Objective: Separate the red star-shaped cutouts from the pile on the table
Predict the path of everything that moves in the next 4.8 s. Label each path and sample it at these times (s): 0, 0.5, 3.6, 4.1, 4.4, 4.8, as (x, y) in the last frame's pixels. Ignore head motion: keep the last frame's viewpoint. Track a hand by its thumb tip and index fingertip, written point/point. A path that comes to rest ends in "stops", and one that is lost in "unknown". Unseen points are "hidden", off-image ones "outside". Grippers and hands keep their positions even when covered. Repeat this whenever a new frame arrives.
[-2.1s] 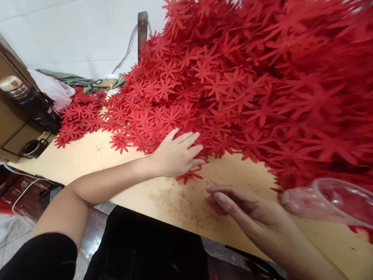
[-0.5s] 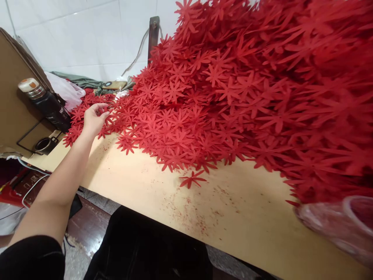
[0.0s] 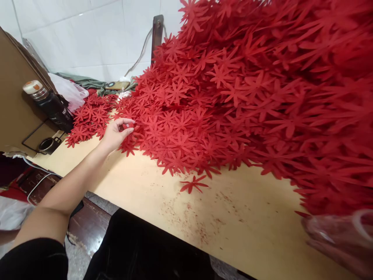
small stack of red star-shaped cutouts: (128, 126) (141, 143) (160, 151) (148, 159) (146, 157) (184, 171)
left hand: (134, 131)/(134, 124) (147, 148)/(149, 142) (172, 155)/(172, 157) (154, 170)/(150, 151) (155, 173)/(148, 150) (194, 187)/(184, 147)

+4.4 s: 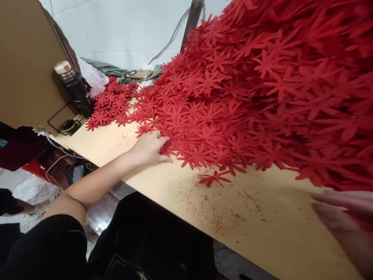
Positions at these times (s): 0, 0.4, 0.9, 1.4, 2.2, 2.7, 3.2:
small stack of red star-shaped cutouts: (165, 145) (211, 159) (234, 157) (244, 149) (212, 145) hidden hidden
left hand: (172, 161)/(167, 139) (220, 176)/(212, 136) (230, 175)/(244, 148) (214, 129)/(219, 129) (195, 124)/(220, 131) (205, 124)/(240, 110) unknown

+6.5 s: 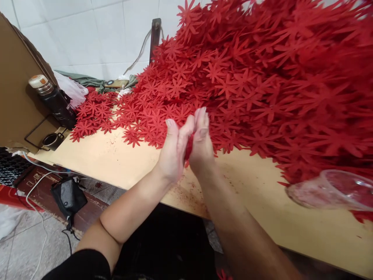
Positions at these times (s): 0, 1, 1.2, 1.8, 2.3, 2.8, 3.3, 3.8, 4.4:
small stack of red star-shaped cutouts: (189, 146) (190, 140) (182, 139) (180, 115) (188, 117) (185, 120) (180, 118) (187, 121) (183, 117)
left hand: (171, 121)/(194, 110) (191, 116)/(211, 115) (187, 129)/(189, 127) (179, 104)/(186, 107) (191, 119)/(185, 118) (179, 112)/(174, 117) (181, 115)/(175, 121) (189, 114)/(179, 127) (191, 118)/(178, 121)
right hand: (200, 130)/(199, 103) (205, 108)/(201, 90) (212, 102)/(192, 100) (176, 123)/(178, 114) (187, 124)/(189, 118) (189, 122)/(189, 122) (198, 110)/(204, 115) (185, 119)/(189, 120) (202, 114)/(207, 111)

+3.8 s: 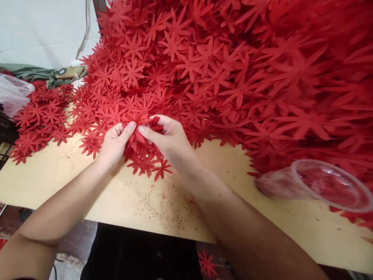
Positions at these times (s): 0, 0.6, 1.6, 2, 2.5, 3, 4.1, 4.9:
small stack of red star-shaped cutouts: (139, 129) (136, 122) (146, 126) (148, 125) (144, 126) (143, 128) (138, 132) (129, 126)
left hand: (138, 121)/(134, 134) (140, 126)/(132, 127) (149, 130)/(139, 132) (151, 129)/(143, 131) (148, 130)/(138, 130) (147, 129)/(140, 129) (144, 128)/(133, 131) (136, 121)/(129, 120)
right hand: (134, 128)/(142, 127) (158, 114)/(162, 111) (149, 120)/(153, 122) (150, 118)/(156, 119) (145, 120)/(156, 119) (144, 128)/(149, 129) (142, 124)/(148, 130) (154, 112)/(162, 105)

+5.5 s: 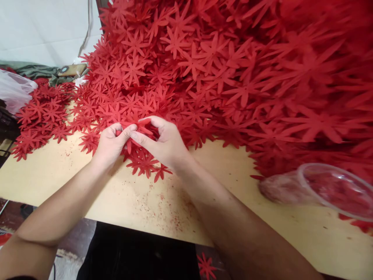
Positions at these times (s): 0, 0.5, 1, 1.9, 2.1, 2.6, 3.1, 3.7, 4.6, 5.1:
small stack of red star-shaped cutouts: (135, 129) (133, 128) (143, 124) (138, 126) (141, 132) (133, 125) (134, 130) (117, 125) (122, 125) (122, 122)
left hand: (139, 125)/(125, 138) (140, 125)/(132, 135) (146, 131)/(139, 140) (139, 128)/(139, 123) (146, 134)/(147, 126) (129, 122)/(124, 120) (135, 125)/(129, 124) (124, 115)/(119, 118) (129, 119)/(123, 125) (131, 121)/(122, 122)
right hand: (127, 135)/(137, 131) (161, 106)/(173, 98) (145, 122)/(151, 128) (151, 121)/(159, 123) (147, 123)/(156, 128) (145, 124)/(151, 126) (140, 129)/(148, 131) (146, 118)/(149, 117) (169, 105)/(175, 103) (169, 106)/(199, 67)

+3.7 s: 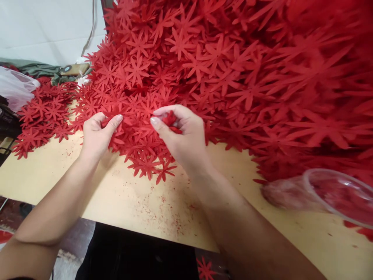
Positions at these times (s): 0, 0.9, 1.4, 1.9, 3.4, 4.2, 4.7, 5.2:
small stack of red star-shaped cutouts: (119, 124) (124, 125) (124, 122) hidden (145, 132) (145, 129) (147, 127) (139, 130)
left hand: (127, 115)/(121, 118) (132, 119)/(125, 125) (133, 121)/(125, 122) unknown
right hand: (149, 119)/(151, 117) (172, 105)/(178, 104) (173, 107)/(204, 67) (162, 116)/(162, 97) (148, 121)/(154, 135) (147, 124)/(150, 129) (151, 115)/(159, 125) (143, 133)/(146, 133)

